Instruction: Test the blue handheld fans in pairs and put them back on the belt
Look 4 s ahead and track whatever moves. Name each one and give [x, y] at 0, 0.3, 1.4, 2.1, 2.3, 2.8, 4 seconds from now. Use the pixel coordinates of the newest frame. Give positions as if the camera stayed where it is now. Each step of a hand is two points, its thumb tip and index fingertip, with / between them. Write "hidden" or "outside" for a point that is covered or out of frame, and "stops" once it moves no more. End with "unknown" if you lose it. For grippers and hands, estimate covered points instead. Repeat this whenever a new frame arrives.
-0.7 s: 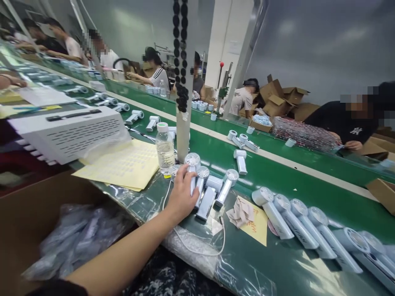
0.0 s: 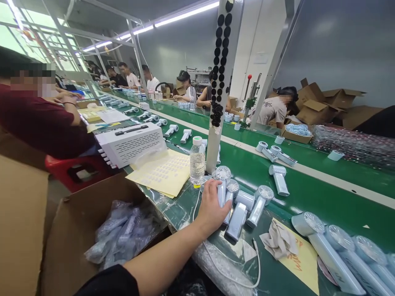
light blue handheld fan: [222, 184] [218, 181] [224, 207] [234, 214] [222, 206] [229, 218] [252, 231]
light blue handheld fan: [279, 178] [279, 178] [237, 201] [252, 212] [244, 208] [251, 216] [302, 258]
white charging cable: [235, 282] [235, 282] [228, 283] outside outside outside [220, 221]
left hand: [225, 202]/[222, 186] [218, 193]/[212, 175] [217, 204]/[233, 210] [217, 201]/[242, 222] [210, 191]/[232, 215] [209, 205]/[238, 224] [263, 263]/[262, 237]

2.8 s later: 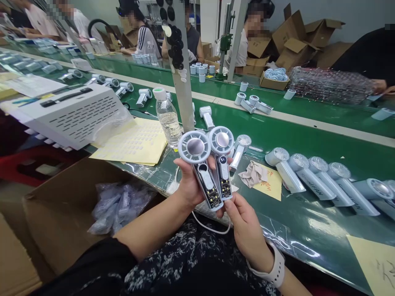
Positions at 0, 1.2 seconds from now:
light blue handheld fan: [201, 167] [226, 173]
light blue handheld fan: [222, 160] [267, 183]
white charging cable: [209, 228] [194, 172]
left hand: [175, 159]/[212, 171] [235, 194]/[236, 176]
right hand: [226, 199]/[224, 217] [260, 200]/[254, 190]

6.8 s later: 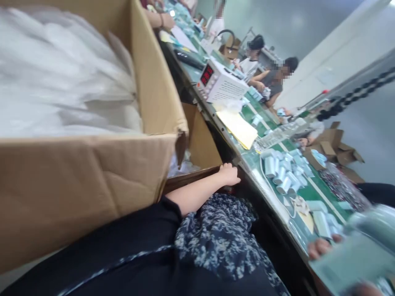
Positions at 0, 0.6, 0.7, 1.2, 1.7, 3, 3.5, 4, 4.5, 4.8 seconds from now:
light blue handheld fan: hidden outside outside [379, 204] [353, 196] [319, 190] [298, 143] [375, 203] outside outside
open cardboard box of plastic bags: [194, 152] [180, 133] stops
left hand: [246, 183]/[243, 179] [349, 211]/[327, 207] [349, 208]/[328, 206] [384, 207]/[361, 206] [347, 196]/[340, 198] [362, 183]/[350, 179] [379, 167]/[365, 164] unknown

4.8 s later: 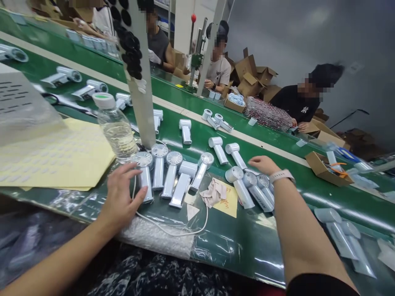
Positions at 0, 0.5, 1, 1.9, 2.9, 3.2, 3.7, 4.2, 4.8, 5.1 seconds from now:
light blue handheld fan: [218, 149] [219, 141] [165, 201] [165, 201] [153, 215] [146, 199] [163, 219] [176, 237] [182, 246] [181, 246]
light blue handheld fan: [235, 155] [231, 141] [186, 195] [182, 191] [176, 199] [168, 188] [186, 210] [199, 237] [204, 259] [200, 256]
small beige wiping cloth: [214, 193] [214, 193] [214, 193] [214, 193] [214, 193] [214, 193] [215, 193] [215, 213] [208, 214] [199, 215]
white charging cable: [176, 233] [176, 233] [176, 233] [156, 275] [155, 279] [167, 274] [200, 244] stops
left hand: [145, 184]/[143, 173] [143, 190]/[144, 180] [167, 188]/[188, 191] [143, 190]/[179, 196] [125, 210]/[172, 209] [113, 193]/[164, 192] [141, 203]/[175, 218] [157, 220]/[183, 249] [175, 210]/[188, 259] [177, 210]/[187, 258]
right hand: [252, 163]/[253, 162] [218, 148]/[222, 148] [191, 210]/[191, 203] [179, 233]/[178, 254] [190, 227]/[187, 252] [188, 242]/[189, 262] [230, 188]/[224, 191] [205, 214]/[202, 185] [196, 223]/[180, 190] [184, 235]/[175, 219]

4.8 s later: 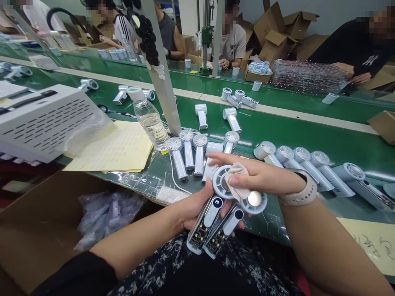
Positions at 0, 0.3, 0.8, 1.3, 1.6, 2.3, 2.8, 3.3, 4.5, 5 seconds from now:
light blue handheld fan: [216, 203] [215, 204] [212, 201] [202, 166] [217, 167] [218, 167] [215, 170] [214, 170] [223, 180] [225, 182]
light blue handheld fan: [238, 215] [234, 213] [230, 210] [253, 173] [269, 177] [259, 176] [259, 181] [257, 180] [253, 186] [261, 192]
small beige wiping cloth: [237, 179] [229, 182] [252, 163] [253, 160] stops
left hand: [206, 176]/[223, 217] [208, 178]/[222, 216] [200, 177]/[217, 215] [208, 174]/[212, 164] [227, 194]/[228, 169] [220, 188]/[226, 169] [223, 187]/[224, 177] [223, 183]/[222, 175] [219, 170]/[223, 175] [232, 193]/[231, 183]
right hand: [227, 185]/[207, 160] [217, 196]/[207, 185] [244, 146]/[242, 145] [243, 209]/[236, 182] [259, 192]/[253, 179] [254, 191]/[247, 187] [258, 193]/[248, 190] [258, 187]/[245, 183] [261, 183]/[244, 184] [267, 185]/[252, 195]

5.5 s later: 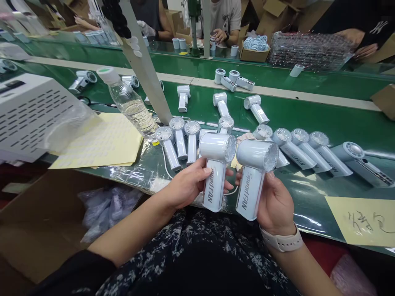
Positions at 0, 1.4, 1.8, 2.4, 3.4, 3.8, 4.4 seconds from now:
light blue handheld fan: [216, 167] [86, 174] [146, 151] [222, 196] [242, 176] [240, 174] [252, 177]
light blue handheld fan: [254, 173] [376, 242] outside hidden outside outside hidden
left hand: [217, 169]/[224, 160] [152, 167]/[154, 145] [153, 165]/[171, 145] [209, 243]/[218, 167] [135, 137]/[122, 143] [229, 203]/[218, 202] [69, 137]/[51, 129]
right hand: [265, 168]/[253, 161] outside [372, 157]/outside [203, 195]/[194, 182] [248, 177]/[249, 151] [243, 177]/[258, 149] [254, 175]/[251, 162]

